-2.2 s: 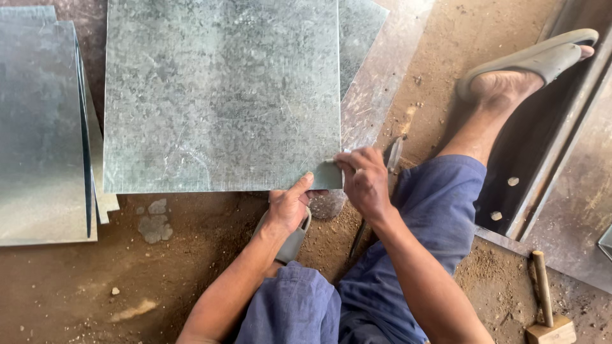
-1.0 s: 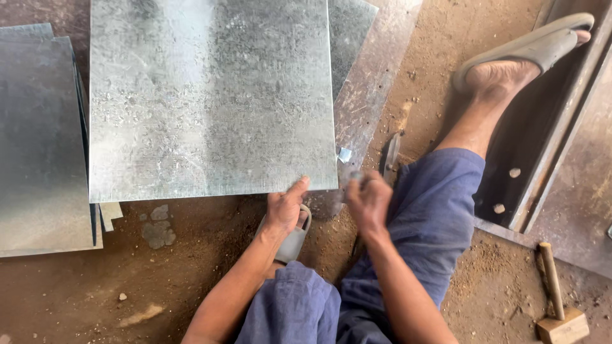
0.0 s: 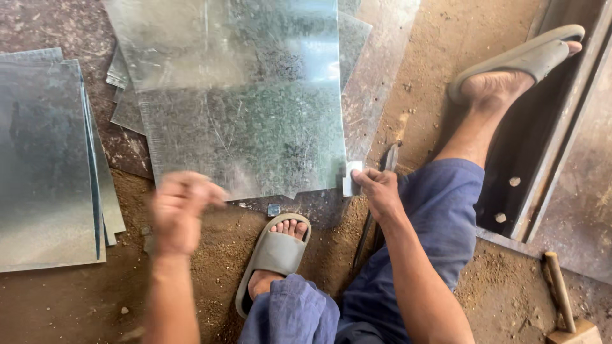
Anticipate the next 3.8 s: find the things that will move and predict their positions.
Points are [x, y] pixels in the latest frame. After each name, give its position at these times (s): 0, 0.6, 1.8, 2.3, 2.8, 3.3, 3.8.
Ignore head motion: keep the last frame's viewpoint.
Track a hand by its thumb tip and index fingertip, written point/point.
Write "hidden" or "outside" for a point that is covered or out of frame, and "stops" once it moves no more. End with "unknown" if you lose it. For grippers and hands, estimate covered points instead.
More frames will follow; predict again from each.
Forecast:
small flat metal scribing gauge: [353, 179] [359, 208] [334, 205] [328, 206] [370, 219] [390, 234] [372, 228]
square galvanized metal sheet: [234, 91] [232, 110] [231, 109] [229, 109] [225, 112] outside [44, 160]
left hand: [201, 185]/[201, 182] [301, 192]/[305, 188] [300, 198]/[302, 190] [299, 200]/[297, 189] [285, 197]/[286, 193] [57, 226]/[16, 209] [18, 262]/outside
right hand: [350, 169]/[350, 177] [362, 203]/[360, 202] [328, 202]/[336, 215] [329, 201]/[330, 213] [371, 209]/[377, 215] [392, 224]/[392, 227] [374, 221]/[373, 219]

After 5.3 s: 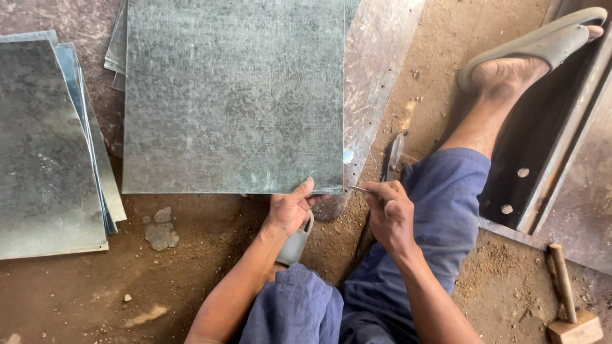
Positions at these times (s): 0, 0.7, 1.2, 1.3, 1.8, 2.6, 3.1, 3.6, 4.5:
small flat metal scribing gauge: [358, 189] [337, 183] [336, 188] [354, 186] [357, 185] [374, 205] [366, 182] [337, 194] [375, 181]
square galvanized metal sheet: [235, 86] [233, 86] [234, 86] [233, 90] [232, 88] [232, 74] [237, 75] [234, 90] [231, 92]
left hand: [308, 184]/[315, 177] [313, 183]/[315, 188] [314, 181]/[317, 180] [318, 178]/[320, 185] [312, 180]/[312, 182] [136, 153]/[128, 145] [321, 155]/[330, 160] [312, 179]/[318, 184] [306, 184]/[314, 184]
right hand: [368, 194]/[364, 185] [346, 182]/[343, 180] [340, 189]/[338, 200] [353, 187]/[351, 189] [356, 185]/[354, 198] [376, 202]/[379, 212] [362, 176]/[366, 182] [340, 185]/[341, 193] [370, 179]/[370, 189]

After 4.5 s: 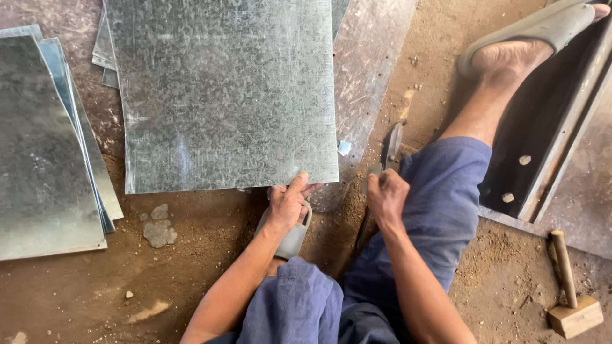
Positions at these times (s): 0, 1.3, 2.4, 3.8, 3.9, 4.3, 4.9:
small flat metal scribing gauge: [374, 172] [335, 167] [377, 198] [347, 176] [343, 182] [336, 171] [330, 198]
square galvanized metal sheet: [226, 84] [227, 88] [202, 77] [223, 96] [225, 94] [225, 94] [222, 89]
left hand: [304, 177]/[312, 177] [305, 171]/[313, 178] [163, 163]/[160, 153] [312, 182]/[315, 175] stops
right hand: [369, 170]/[369, 180] [335, 162]/[332, 164] [380, 199]/[381, 192] [351, 179]/[347, 173] [348, 182]/[344, 177] [339, 170]/[336, 169] [339, 193]/[336, 192]

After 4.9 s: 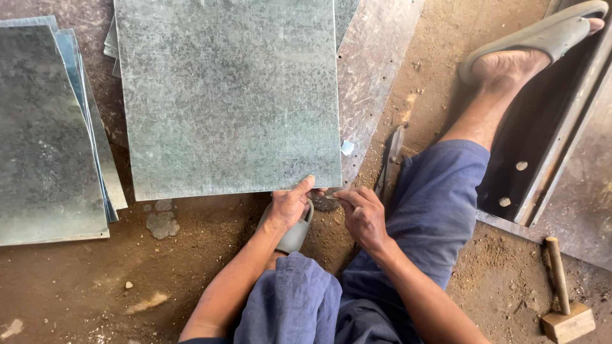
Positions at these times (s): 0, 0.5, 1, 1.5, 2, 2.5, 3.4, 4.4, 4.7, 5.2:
small flat metal scribing gauge: [331, 197] [358, 182] [370, 182] [380, 190] [368, 142] [375, 181] [334, 193] [356, 194] [336, 191] [374, 207]
square galvanized metal sheet: [229, 86] [229, 93] [229, 90] [225, 73] [220, 59] [222, 70] [235, 93] [237, 94] [237, 96] [212, 89]
left hand: [312, 178]/[315, 174] [311, 178]/[311, 168] [310, 180]/[311, 174] [171, 146]/[164, 139] [311, 174]/[315, 162] [320, 137]/[328, 152] [307, 188]/[311, 180] [307, 188]/[311, 177] [308, 186]/[311, 180] [272, 204]/[272, 181]
right hand: [340, 192]/[337, 191] [355, 177]/[356, 185] [370, 177]/[373, 185] [381, 185]/[382, 185] [369, 137]/[366, 136] [379, 179]/[376, 173] [340, 189]/[336, 189] [357, 187]/[362, 193] [336, 186]/[340, 196] [377, 198]/[383, 202]

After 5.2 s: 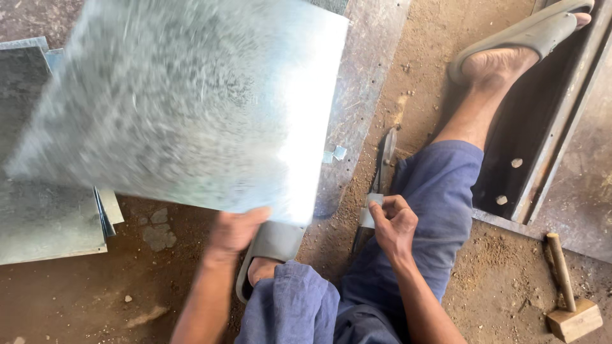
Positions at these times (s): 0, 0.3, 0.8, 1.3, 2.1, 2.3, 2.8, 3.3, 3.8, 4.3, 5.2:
small flat metal scribing gauge: [371, 210] [375, 207] [371, 210] [374, 211] [366, 218] [370, 219] [353, 214] [342, 202] [344, 189] [328, 174] [346, 193]
square galvanized metal sheet: [196, 103] [225, 102] [224, 102] outside [44, 162] stops
square galvanized metal sheet: hidden hidden hidden [237, 35] [237, 35] [232, 32] [312, 54] [291, 122] [223, 96] [222, 108] [223, 104]
left hand: [267, 212]/[266, 189] [173, 182]/[166, 161] [165, 181]/[169, 174] outside [273, 139]/[257, 129] [262, 135]/[252, 131] [249, 122]/[254, 117] [295, 170]/[295, 159] [306, 184]/[307, 170] [310, 184]/[315, 179] [311, 183]/[309, 173]
right hand: [373, 201]/[379, 204] [377, 198]/[381, 200] [373, 203]/[377, 202] [375, 204]/[377, 201] [366, 211]/[370, 208] [371, 213]/[374, 209] [353, 209]/[356, 208] [342, 195]/[342, 190] [347, 191]/[345, 187] [332, 174]/[330, 173] [344, 184]/[347, 193]

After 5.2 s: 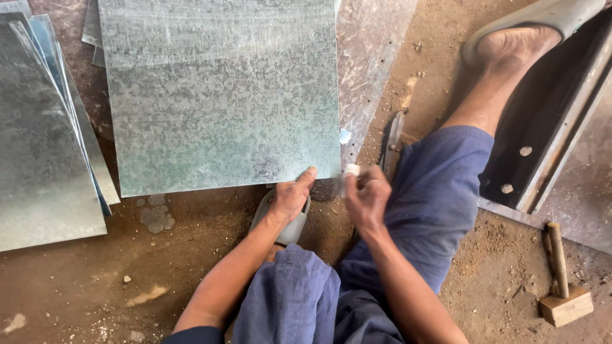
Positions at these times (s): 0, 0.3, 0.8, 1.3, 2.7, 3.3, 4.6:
small flat metal scribing gauge: [349, 178] [358, 174] [383, 196] [377, 192] [332, 169] [335, 182] [382, 199]
square galvanized metal sheet: [223, 81] [219, 80] [208, 54] [220, 51] [231, 82] [229, 82] [210, 63]
left hand: [314, 167]/[312, 157] [311, 169]/[310, 158] [181, 152]/[175, 142] [282, 168]/[288, 159] [306, 179]/[313, 172] [306, 176]/[308, 166] [129, 138]/[122, 134]
right hand: [347, 169]/[350, 178] [357, 165]/[362, 171] [386, 187]/[391, 188] [378, 186]/[380, 183] [335, 161]/[334, 163] [335, 172]/[342, 187] [386, 189]/[388, 189]

